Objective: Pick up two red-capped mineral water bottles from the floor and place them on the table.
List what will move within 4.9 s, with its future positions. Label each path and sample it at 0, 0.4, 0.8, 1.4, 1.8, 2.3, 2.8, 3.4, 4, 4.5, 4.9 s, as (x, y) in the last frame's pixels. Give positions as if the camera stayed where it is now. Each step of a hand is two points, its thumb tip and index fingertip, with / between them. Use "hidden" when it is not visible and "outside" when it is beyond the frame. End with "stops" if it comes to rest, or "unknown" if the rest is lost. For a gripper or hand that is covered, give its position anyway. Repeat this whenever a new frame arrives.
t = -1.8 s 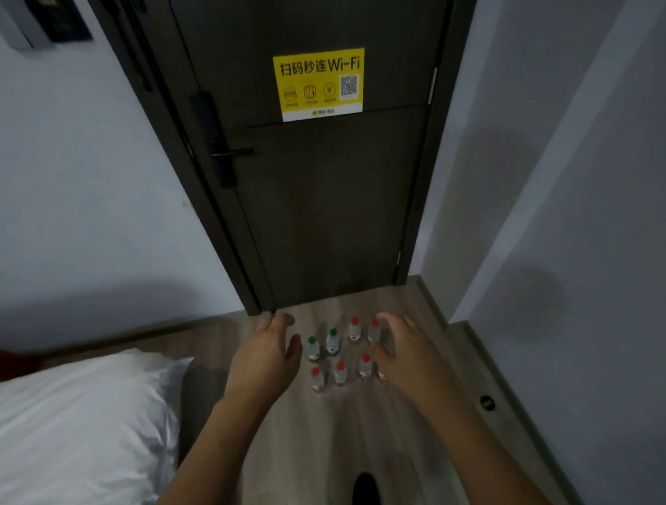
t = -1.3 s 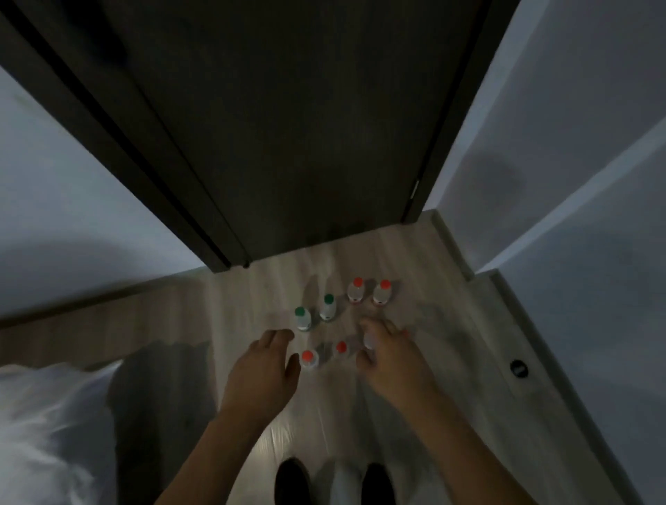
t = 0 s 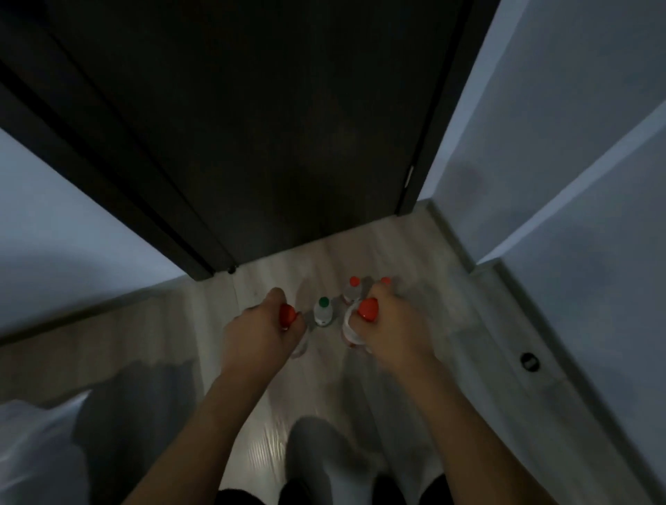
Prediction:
red-capped water bottle: (358, 322) outside hidden hidden hidden hidden hidden hidden hidden hidden hidden
right hand: (349, 315)/(364, 305) outside unknown

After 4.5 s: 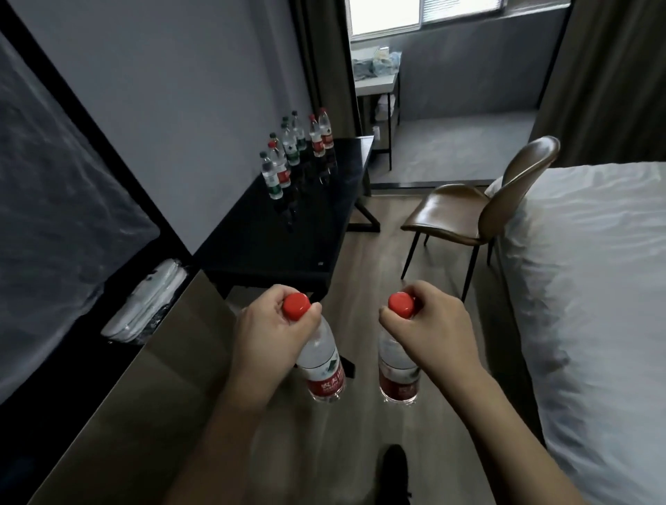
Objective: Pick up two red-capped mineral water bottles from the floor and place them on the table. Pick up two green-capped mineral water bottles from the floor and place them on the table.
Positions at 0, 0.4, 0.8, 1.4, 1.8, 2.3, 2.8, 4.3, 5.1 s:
red-capped water bottle: (317, 351) (348, 211) (366, 164) (347, 115) (317, 103) (308, 114) (303, 126) (308, 109) hidden
red-capped water bottle: (399, 352) (396, 215) (409, 180) (370, 124) (335, 109) (321, 119) (308, 126) (313, 107) hidden
left hand: (318, 306)/(305, 309) (350, 188)/(341, 191) (363, 146)/(357, 149) (340, 114)/(336, 116) (317, 106)/(311, 109) (307, 119)/(302, 121) (303, 132)/(298, 133) (276, 159)/(266, 164) (328, 281)/(324, 300)
right hand: (383, 309)/(403, 312) (389, 186)/(401, 185) (398, 150)/(405, 150) (361, 108)/(365, 106) (332, 98)/(335, 98) (315, 115)/(317, 115) (306, 128)/(305, 125) (276, 152)/(260, 149) (296, 251)/(272, 257)

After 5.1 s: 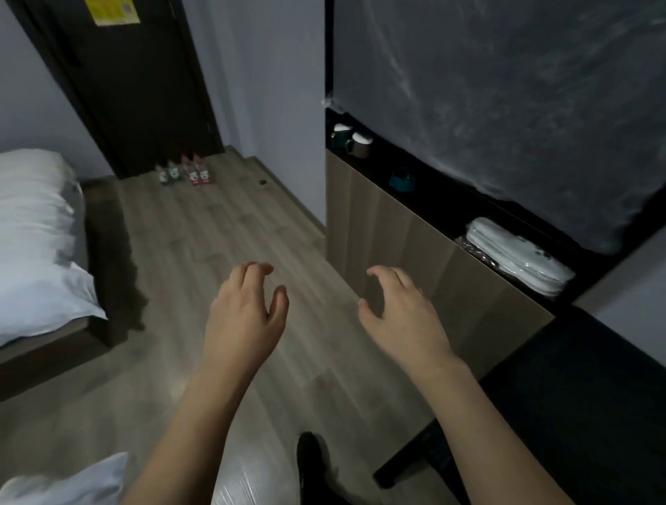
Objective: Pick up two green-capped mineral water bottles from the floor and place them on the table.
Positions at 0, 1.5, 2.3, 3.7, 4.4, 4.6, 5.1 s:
red-capped water bottle: (194, 176) (194, 176) (194, 176) (194, 176) (196, 175) (190, 164) (159, 79)
red-capped water bottle: (205, 174) (205, 174) (205, 174) (205, 174) (204, 174) (201, 166) (175, 81)
left hand: (281, 286)/(267, 268) (143, 95)/(140, 90) (119, 55)/(116, 52) (177, 134)/(177, 133) (193, 168)/(192, 166) (188, 156)/(186, 155) (157, 66)/(152, 64)
right hand: (363, 301)/(369, 269) (174, 101)/(180, 92) (141, 60)/(143, 55) (187, 134)/(191, 133) (199, 167)/(202, 166) (197, 158)/(200, 157) (168, 70)/(171, 68)

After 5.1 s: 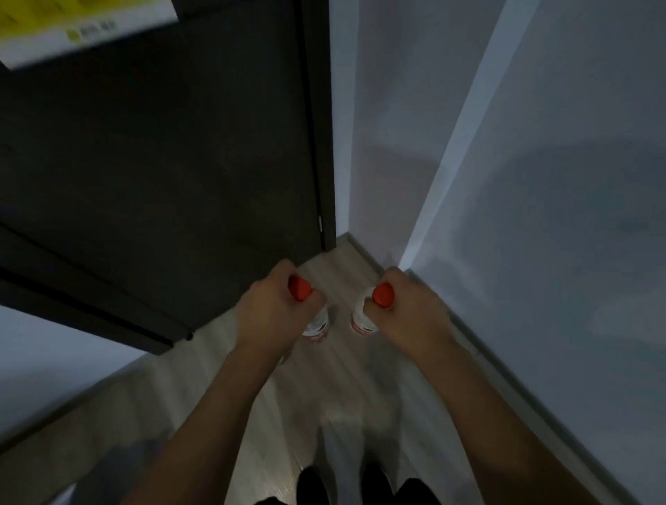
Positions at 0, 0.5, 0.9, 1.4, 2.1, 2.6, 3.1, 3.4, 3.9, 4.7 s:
red-capped water bottle: (311, 311) (354, 298) (506, 317) outside hidden hidden hidden hidden hidden hidden
red-capped water bottle: (370, 310) (462, 310) (622, 393) outside hidden hidden hidden hidden hidden hidden
left hand: (317, 292)/(298, 294) (386, 226)/(358, 221) (632, 279)/(581, 266) unknown
right hand: (366, 302)/(380, 299) (488, 260)/(513, 261) outside unknown

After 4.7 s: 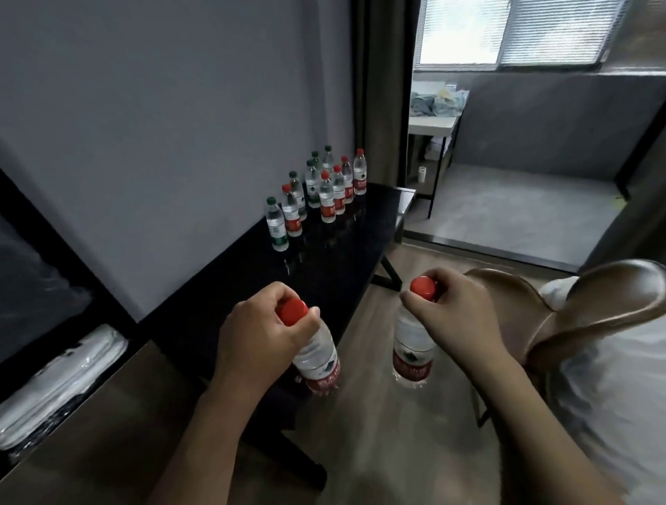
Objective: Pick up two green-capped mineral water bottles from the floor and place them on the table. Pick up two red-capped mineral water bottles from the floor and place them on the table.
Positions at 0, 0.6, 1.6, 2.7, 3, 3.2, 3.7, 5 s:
red-capped water bottle: (313, 349) (322, 247) (302, 228) (297, 227) (297, 227) hidden hidden hidden
red-capped water bottle: (415, 334) (364, 250) (317, 240) (309, 231) (309, 231) hidden hidden hidden
left hand: (318, 309)/(300, 317) (329, 211)/(316, 215) (304, 200)/(298, 200) (265, 230)/(251, 234) (230, 326)/(211, 336) (179, 495)/outside outside unknown
right hand: (404, 292)/(417, 294) (364, 196)/(372, 194) (311, 189)/(315, 189) (274, 211)/(256, 204) (236, 279)/(205, 274) (196, 375)/(149, 373) outside unknown

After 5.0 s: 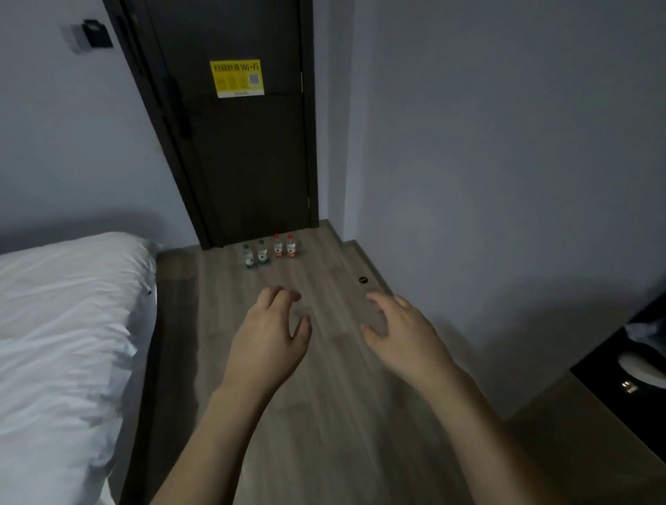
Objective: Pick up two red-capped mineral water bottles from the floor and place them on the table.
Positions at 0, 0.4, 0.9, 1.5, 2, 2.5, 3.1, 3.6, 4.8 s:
green-capped water bottle: (249, 256) (249, 256) (249, 256) (249, 256) (249, 256) (249, 256) (250, 254) (255, 256) (242, 123)
green-capped water bottle: (262, 252) (262, 252) (262, 252) (262, 252) (262, 252) (262, 252) (262, 251) (262, 253) (266, 133)
left hand: (308, 313)/(298, 293) (274, 220)/(266, 206) (250, 173)/(243, 164) (225, 145)/(222, 139) (222, 131)/(220, 126) (238, 201)/(236, 198) (248, 246)/(247, 242) (252, 249)/(252, 246) (244, 106)/(242, 106)
right hand: (363, 323)/(367, 291) (313, 225)/(319, 209) (274, 177)/(278, 166) (239, 149)/(244, 143) (240, 140)/(244, 136) (251, 198)/(253, 196) (258, 243)/(262, 243) (258, 246)/(262, 246) (262, 118)/(264, 117)

